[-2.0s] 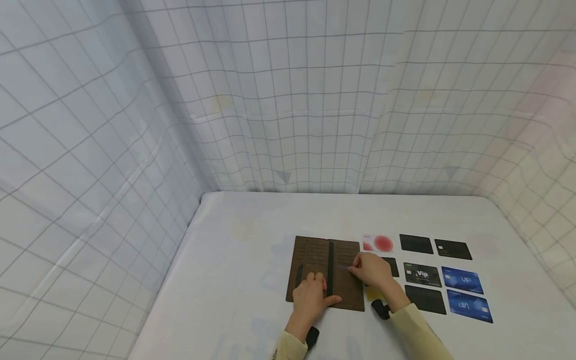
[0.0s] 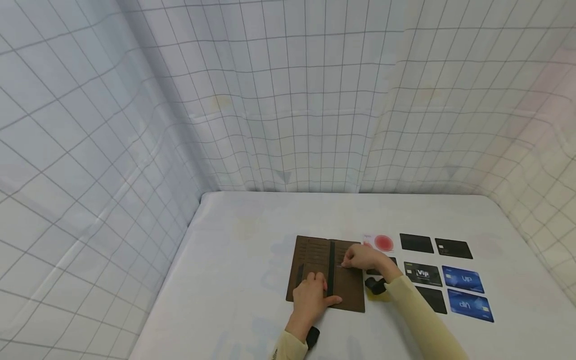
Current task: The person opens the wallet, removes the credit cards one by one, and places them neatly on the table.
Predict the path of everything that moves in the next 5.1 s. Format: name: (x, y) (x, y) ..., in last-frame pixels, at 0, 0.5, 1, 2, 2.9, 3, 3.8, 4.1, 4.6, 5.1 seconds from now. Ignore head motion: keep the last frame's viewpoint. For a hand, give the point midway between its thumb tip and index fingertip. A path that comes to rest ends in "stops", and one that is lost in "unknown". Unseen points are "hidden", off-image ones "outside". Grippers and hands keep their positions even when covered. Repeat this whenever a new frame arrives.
blue card with silver stripe: (341, 265) (341, 265) (345, 259) (349, 255) (349, 253) (350, 253) (356, 253) (358, 254) stops
right hand: (337, 266) (335, 266) (336, 253) (339, 247) (343, 242) (344, 242) (358, 247) (360, 249) (363, 249) (365, 249)

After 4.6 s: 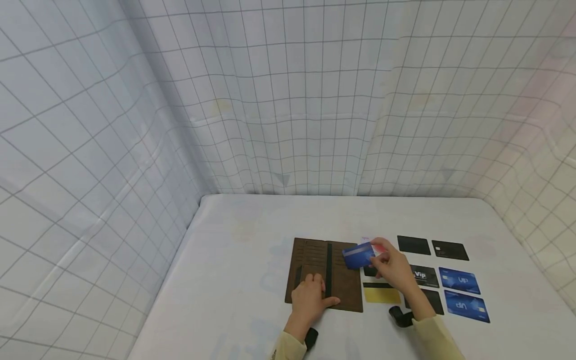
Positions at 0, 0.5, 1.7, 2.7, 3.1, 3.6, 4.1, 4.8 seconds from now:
blue card with silver stripe: (359, 255) (360, 255) (384, 288) (389, 326) stops
right hand: (361, 251) (364, 250) (392, 283) (398, 323) (396, 323) (396, 325) (396, 329) (395, 330)

